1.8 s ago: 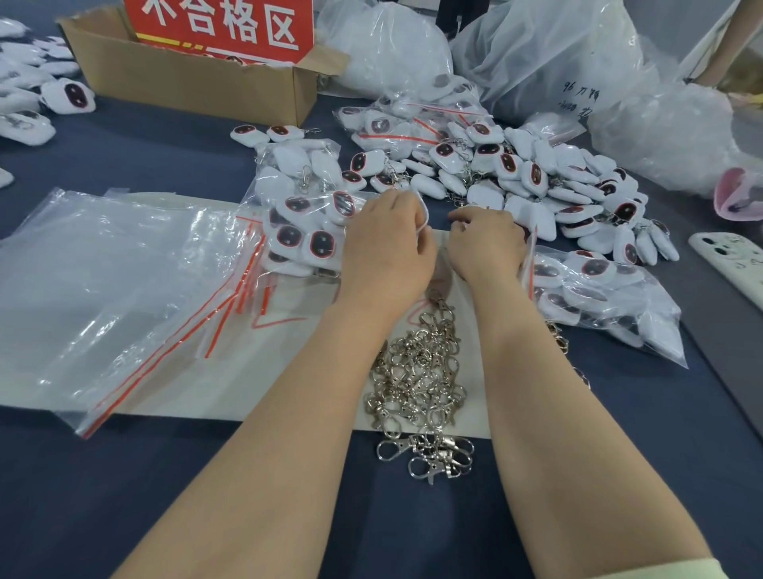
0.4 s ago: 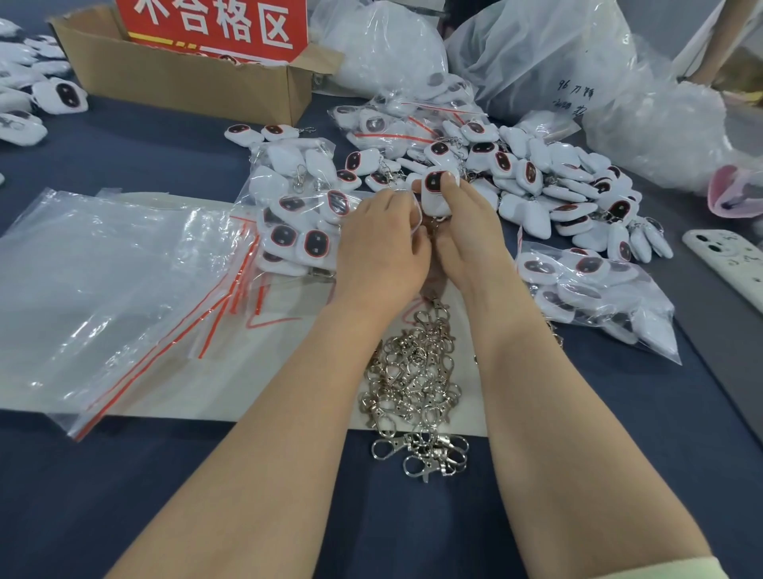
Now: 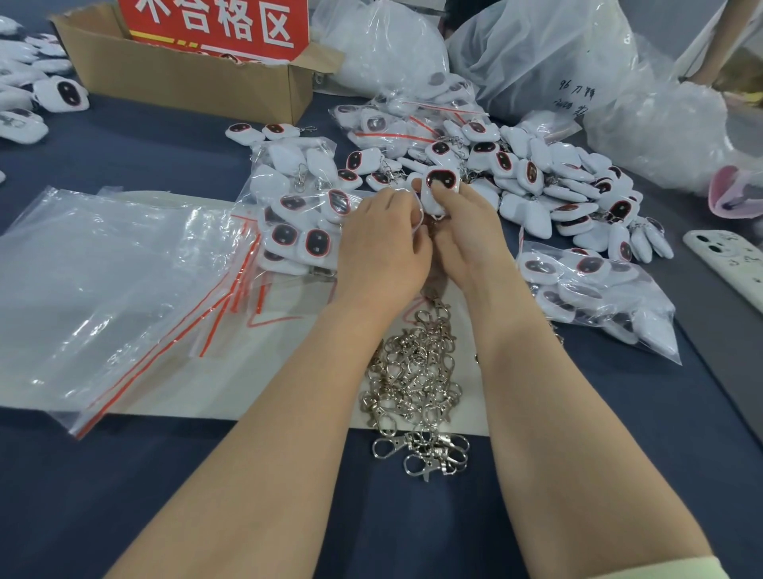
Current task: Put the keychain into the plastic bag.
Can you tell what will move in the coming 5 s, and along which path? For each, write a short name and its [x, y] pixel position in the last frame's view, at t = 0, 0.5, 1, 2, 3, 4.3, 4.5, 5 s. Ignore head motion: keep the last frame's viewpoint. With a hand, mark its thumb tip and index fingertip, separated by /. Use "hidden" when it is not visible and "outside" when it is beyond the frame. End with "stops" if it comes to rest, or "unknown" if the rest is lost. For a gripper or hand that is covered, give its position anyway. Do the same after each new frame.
clear zip bag filled with keychains: [312, 233] [314, 230] [317, 229] [316, 233] [384, 189] [398, 200] stops
white robot-face keychain: [440, 191] [449, 180] [418, 175] hidden hidden hidden hidden hidden
left hand: [418, 222]/[412, 219] [414, 199]/[411, 205] [416, 174]/[411, 177] [406, 144]/[407, 161] [355, 118]/[367, 145] [343, 107]/[364, 130] [345, 113]/[363, 137] [371, 128]/[375, 154]
right hand: [429, 192]/[417, 184] [438, 183]/[449, 176] [407, 192]/[402, 199] [401, 223]/[401, 218] [378, 194]/[386, 195] [396, 123]/[398, 142] [386, 132]/[386, 145] [385, 139]/[385, 160]

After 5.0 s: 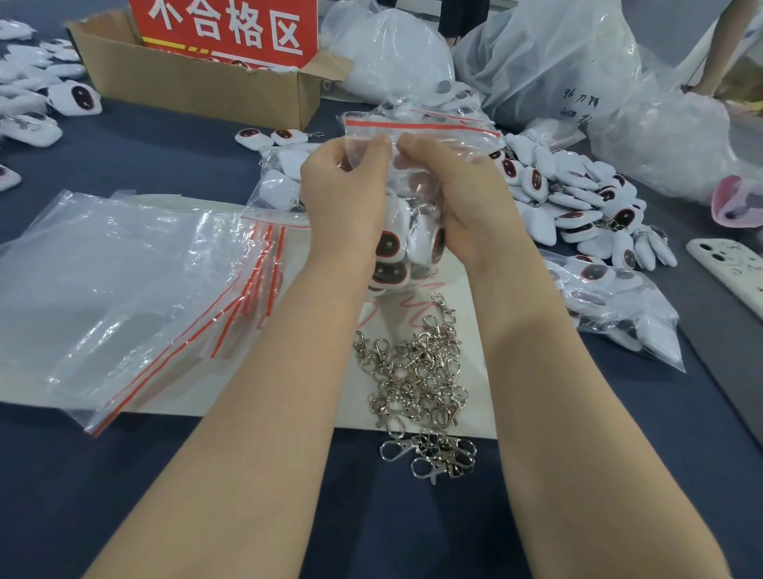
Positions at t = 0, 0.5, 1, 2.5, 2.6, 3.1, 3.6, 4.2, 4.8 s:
left hand: [380, 135]/[384, 161] [376, 132]/[387, 140] [364, 126]/[373, 143] [384, 152]/[388, 156] [388, 151]/[391, 158] [373, 131]/[381, 147] [386, 140]/[392, 155] [362, 138]/[370, 146] [357, 131]/[366, 145]
right hand: [394, 146]/[394, 166] [390, 146]/[393, 165] [394, 145]/[396, 159] [389, 159]/[388, 166] [390, 158]/[390, 162] [395, 153]/[397, 160] [392, 156]/[392, 161] [397, 145]/[404, 158] [444, 137]/[446, 142]

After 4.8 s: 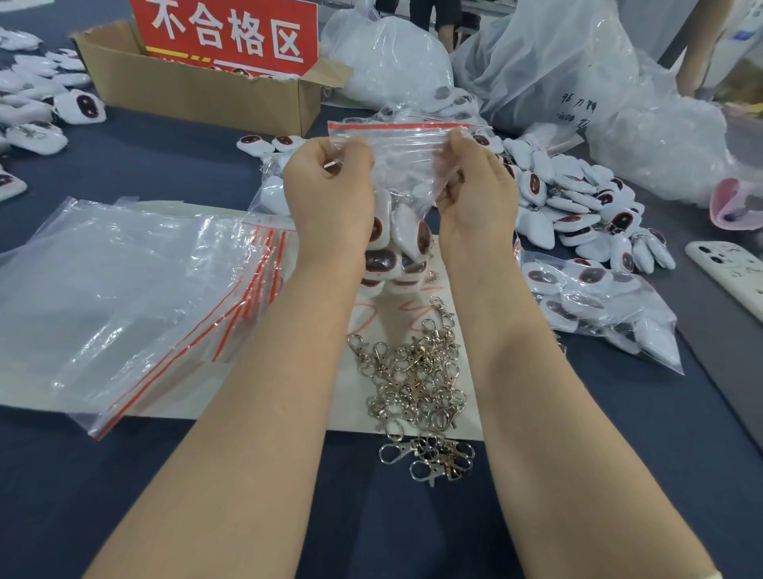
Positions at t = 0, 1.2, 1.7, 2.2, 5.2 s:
clear zip bag filled with keychains: [399, 212] [394, 218] [412, 202] [416, 222] [322, 160]
left hand: [356, 139]/[365, 152] [334, 121]/[357, 138] [371, 131]/[376, 166] [430, 223]/[422, 237] [444, 157]/[454, 161]
right hand: [442, 144]/[443, 149] [423, 138]/[417, 159] [472, 120]/[462, 128] [475, 158]/[448, 182] unknown

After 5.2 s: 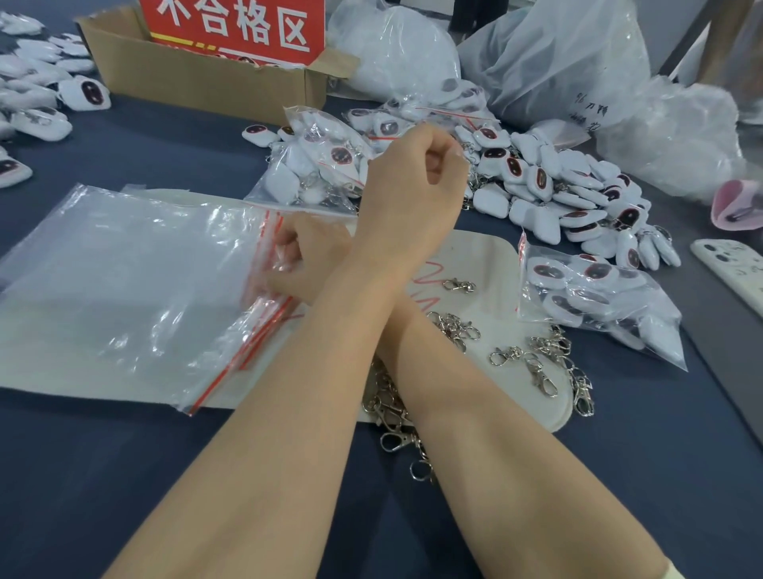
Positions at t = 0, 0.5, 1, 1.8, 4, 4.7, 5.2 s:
clear zip bag with red seal: hidden hidden [296, 260] [353, 253] stops
left hand: [452, 148]/[462, 152] [438, 153]/[452, 158] [420, 145]/[418, 122] [472, 194]/[464, 180] [430, 179]/[413, 166] [433, 186]/[422, 161] [437, 173]/[423, 168]

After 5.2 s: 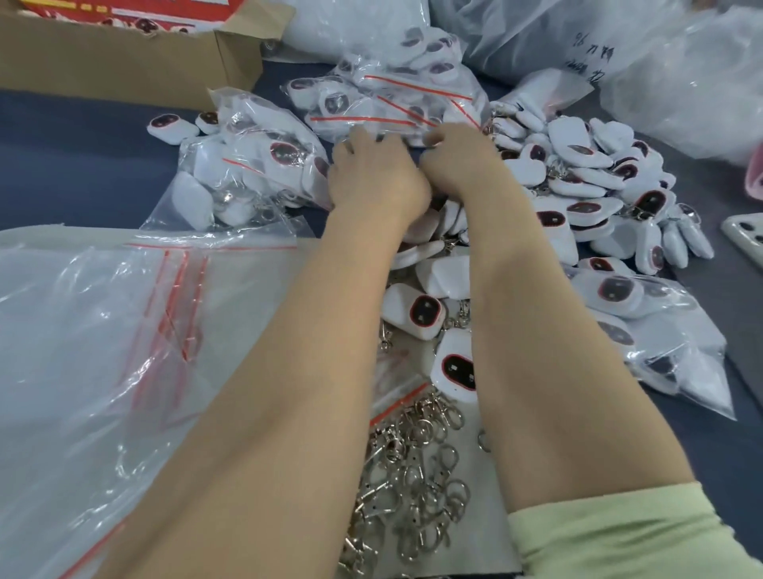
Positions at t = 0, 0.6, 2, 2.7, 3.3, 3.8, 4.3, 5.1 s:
white robot-face keychain: hidden hidden [390, 235] [378, 237] [369, 237] [372, 235] [368, 234] [421, 222]
left hand: [403, 167]/[387, 157] [375, 160]/[389, 157] [348, 239]/[349, 234] [343, 242]/[347, 223] [336, 239]/[338, 227] [337, 244]/[337, 226] [331, 240]/[335, 224] [325, 270]/[291, 258]
right hand: [432, 156]/[432, 149] [431, 157]/[427, 172] [360, 235]/[355, 232] [349, 237]/[344, 240] [362, 228]/[335, 241] [342, 244]/[339, 246] [350, 234]/[330, 236] [410, 239]/[419, 205]

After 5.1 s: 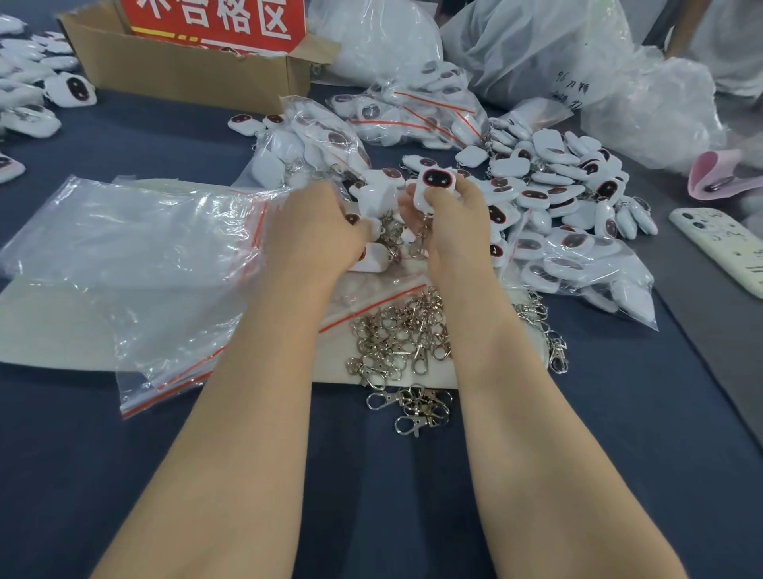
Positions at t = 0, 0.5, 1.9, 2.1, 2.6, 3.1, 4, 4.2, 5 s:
clear zip bag with red seal: [346, 281] [375, 285] [366, 234] [369, 210] [370, 210] [352, 197] [356, 189] [316, 194] [288, 201]
white robot-face keychain: [435, 187] [456, 168] [382, 192] [402, 204] [402, 205] [387, 206] [409, 158] [376, 114] [375, 185]
left hand: [368, 212]/[342, 206] [385, 245]/[408, 229] [343, 182]/[369, 197] [366, 197]/[373, 192] [368, 183]/[368, 192] [343, 185]/[360, 193] [342, 183]/[347, 182] [358, 203]/[364, 206] [361, 174]/[351, 177]
right hand: [427, 197]/[434, 176] [452, 173]/[465, 150] [385, 183]/[372, 187] [369, 189]/[367, 195] [374, 190]/[374, 197] [360, 196]/[356, 198] [410, 152]/[396, 131] [358, 135]/[384, 85] [375, 200]/[358, 190]

